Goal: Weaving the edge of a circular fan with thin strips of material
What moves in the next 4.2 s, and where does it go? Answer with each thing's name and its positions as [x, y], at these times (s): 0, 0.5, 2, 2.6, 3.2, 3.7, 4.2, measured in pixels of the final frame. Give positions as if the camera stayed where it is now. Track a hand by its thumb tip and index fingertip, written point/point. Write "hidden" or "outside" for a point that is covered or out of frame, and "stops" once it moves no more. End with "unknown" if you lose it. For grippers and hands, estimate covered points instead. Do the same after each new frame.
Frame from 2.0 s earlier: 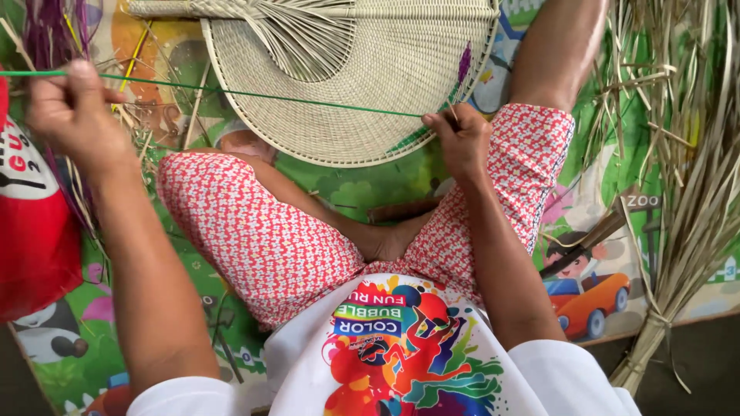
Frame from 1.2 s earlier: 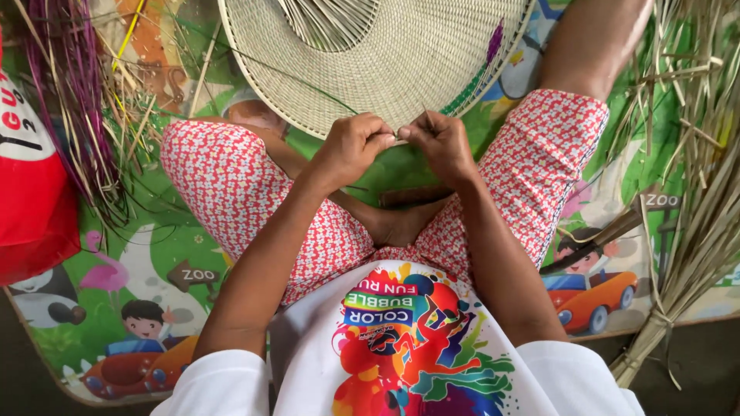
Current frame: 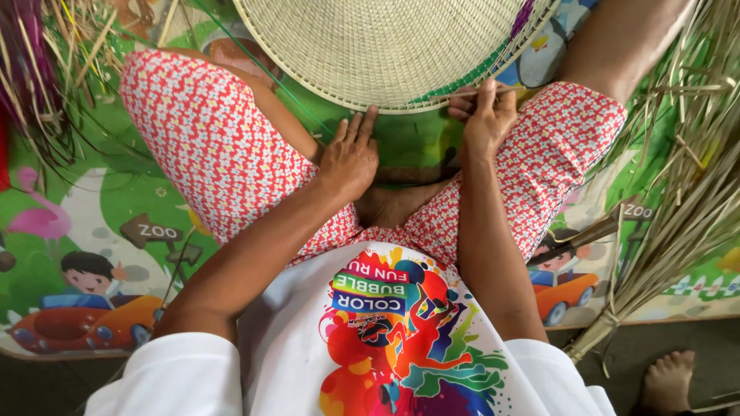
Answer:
round woven straw fan: [395, 35] [402, 38] [407, 26] stops
thin green strip: [277, 83] [280, 93] [234, 62] [248, 66] [254, 65] [312, 135] [314, 137]
small thin weaving pick: [480, 92] [473, 85] [468, 84] [469, 84] [490, 85] stops
left hand: [373, 153]/[370, 143] [376, 159]/[374, 149] [367, 109]/[366, 112] [373, 111]/[372, 115] [381, 105]/[376, 107] [373, 108]/[367, 106] [374, 105]/[376, 106]
right hand: [490, 80]/[486, 87] [461, 79]/[474, 82] [455, 79]/[473, 77] [456, 79]/[473, 78] [490, 79]/[504, 76] [486, 77]/[501, 74] [483, 78]/[495, 74]

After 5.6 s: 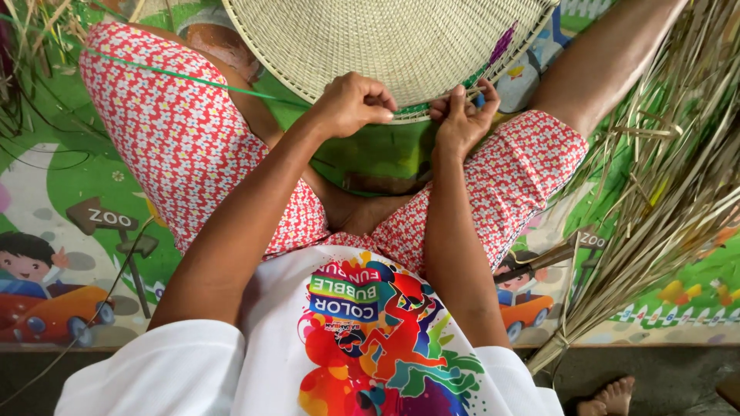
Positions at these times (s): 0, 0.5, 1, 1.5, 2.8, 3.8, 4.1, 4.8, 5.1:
thin green strip: [243, 90] [244, 95] [248, 98] [256, 103] [265, 106] [271, 103] [266, 111] stops
small thin weaving pick: [468, 92] [463, 89] [460, 91] [461, 92] hidden hidden hidden [489, 89] [491, 89]
left hand: [391, 118]/[394, 111] [384, 113]/[385, 112] [374, 112]/[371, 100] [371, 112]/[368, 95] [386, 114]/[374, 112] [403, 104]/[402, 100] [391, 110]/[383, 115] stops
right hand: [462, 86]/[479, 84] [455, 85]/[470, 85] [450, 87]/[466, 84] [452, 88]/[465, 88] [407, 112]/[414, 112] [498, 88]/[484, 102] [490, 84]/[487, 83] stops

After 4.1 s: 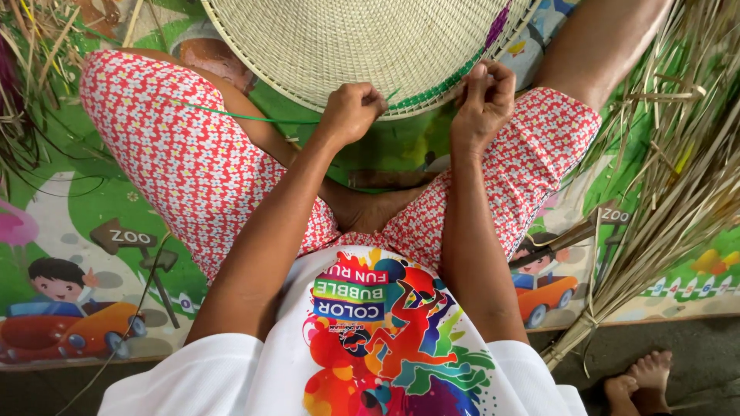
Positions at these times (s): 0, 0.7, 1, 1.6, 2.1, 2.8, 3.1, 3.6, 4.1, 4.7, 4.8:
thin green strip: [260, 119] [263, 121] [264, 120] [264, 121] [266, 120] [266, 119] [264, 119] [264, 114] [268, 116] [276, 116] [280, 116]
small thin weaving pick: hidden [483, 72] [486, 72] [487, 72] [481, 71] [474, 70] [475, 72] [450, 104] [447, 113] hidden hidden
left hand: [385, 105]/[378, 110] [385, 110]/[379, 113] [384, 109]/[377, 114] [385, 109]/[376, 115] [380, 113]/[373, 118] [371, 112]/[362, 121] [375, 109]/[375, 118] [386, 101]/[382, 104] [387, 101]/[378, 94] [386, 104]/[382, 100] [394, 100]/[388, 98]
right hand: [482, 67]/[480, 67] [480, 62]/[478, 65] [480, 61]/[480, 67] [482, 62]/[482, 68] [475, 57]/[476, 62] [469, 66]/[480, 68] [472, 67]/[482, 69] [495, 69]/[500, 66] [487, 74]/[492, 69] [428, 88]/[433, 93] [420, 95]/[427, 98]

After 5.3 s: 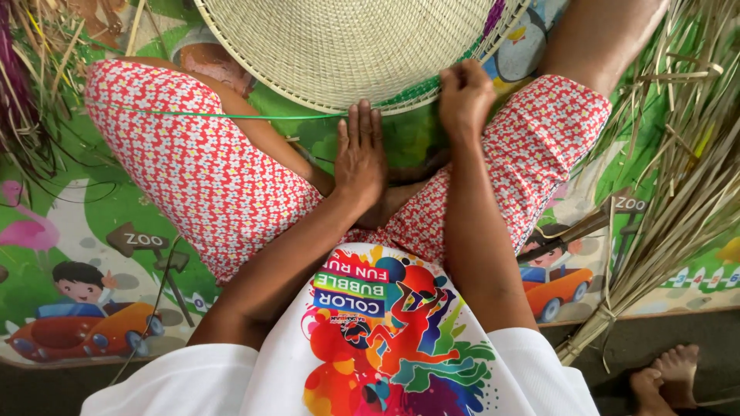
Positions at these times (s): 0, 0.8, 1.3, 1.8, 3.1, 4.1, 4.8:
thin green strip: [295, 117] [331, 115] [359, 111] [375, 108] [431, 87] [492, 59] [492, 57]
left hand: [374, 147]/[376, 111] [374, 154]/[384, 118] [374, 154]/[386, 121] [375, 161]/[388, 128] [365, 175]/[372, 138] [365, 165]/[374, 133] [367, 166]/[375, 132]
right hand: [447, 71]/[448, 77] [428, 77]/[431, 78] [458, 63]/[460, 71] [435, 75]/[441, 83] [440, 75]/[446, 83] [443, 75]/[454, 91] [442, 77]/[454, 90]

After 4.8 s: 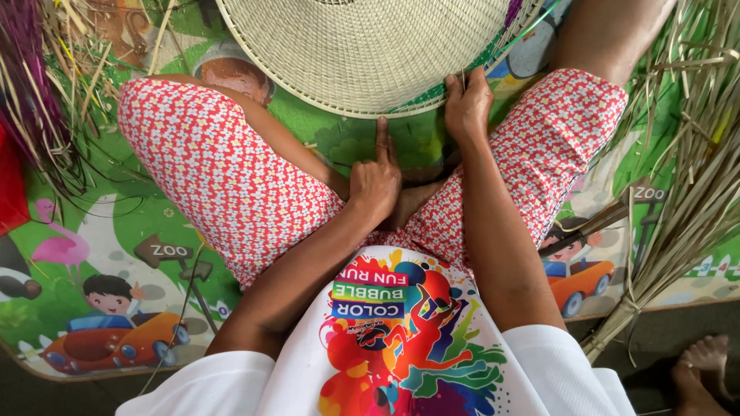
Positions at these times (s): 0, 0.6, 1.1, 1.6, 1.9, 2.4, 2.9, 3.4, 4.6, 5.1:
thin green strip: [503, 53] [504, 54] [504, 55] [505, 55] [504, 55] [505, 55] [505, 55] [505, 55] [485, 42] [485, 42]
left hand: [382, 167]/[389, 134] [383, 167]/[388, 134] [382, 168]/[389, 134] [383, 167]/[388, 134] [382, 169]/[388, 133] [382, 168]/[388, 133] [381, 168]/[388, 134] [381, 167]/[389, 133] [395, 113]/[397, 118] [375, 94]/[390, 114]
right hand: [453, 76]/[466, 88] [458, 74]/[467, 83] [459, 73]/[472, 86] [461, 74]/[471, 84] [461, 73]/[472, 85] [462, 73]/[471, 83] [462, 72]/[470, 83] [463, 73]/[470, 81] [442, 129]/[445, 136] [426, 151]/[427, 151]

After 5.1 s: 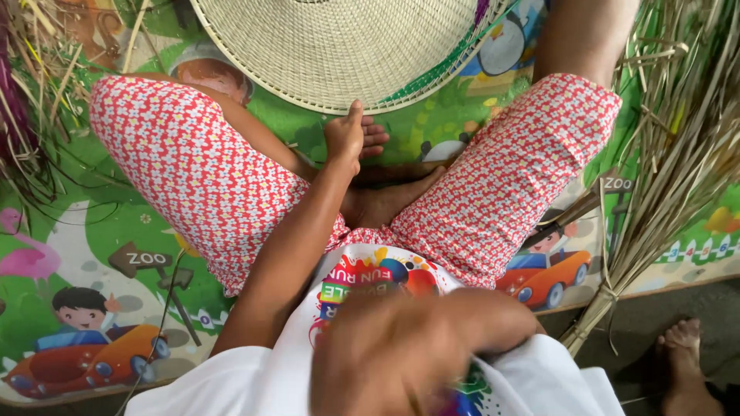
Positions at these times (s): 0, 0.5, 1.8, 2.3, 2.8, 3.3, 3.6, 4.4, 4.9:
round woven straw fan: [349, 35] [345, 21] [347, 22] [345, 26] [347, 26] [350, 25] [351, 22] [373, 6] [373, 6]
thin green strip: [465, 50] [465, 50] [465, 50] [465, 50] [458, 44] [428, 62] [432, 60] [528, 24] hidden
wooden-handled knife: [393, 172] [382, 181] [405, 120] [406, 120] [415, 133] [415, 133] [415, 133] [420, 135] [404, 137]
small thin weaving pick: hidden hidden [419, 109] [419, 107] [455, 65] [431, 62] [430, 75] [526, 85] [457, 74]
left hand: [357, 101]/[372, 120] [335, 101]/[336, 110] [334, 98]/[326, 105] [362, 117]/[353, 116] [376, 99]/[376, 96] [382, 85]/[372, 89] [365, 83]/[366, 92] [401, 149]/[409, 144] [433, 144]/[430, 143]
right hand: [409, 153]/[410, 152] [409, 166]/[411, 165] [401, 134]/[420, 119] [396, 132]/[419, 116] [449, 65]/[452, 59] [429, 64]/[435, 65] [424, 78]/[432, 80] [512, 64]/[510, 69] [435, 80]/[438, 90]

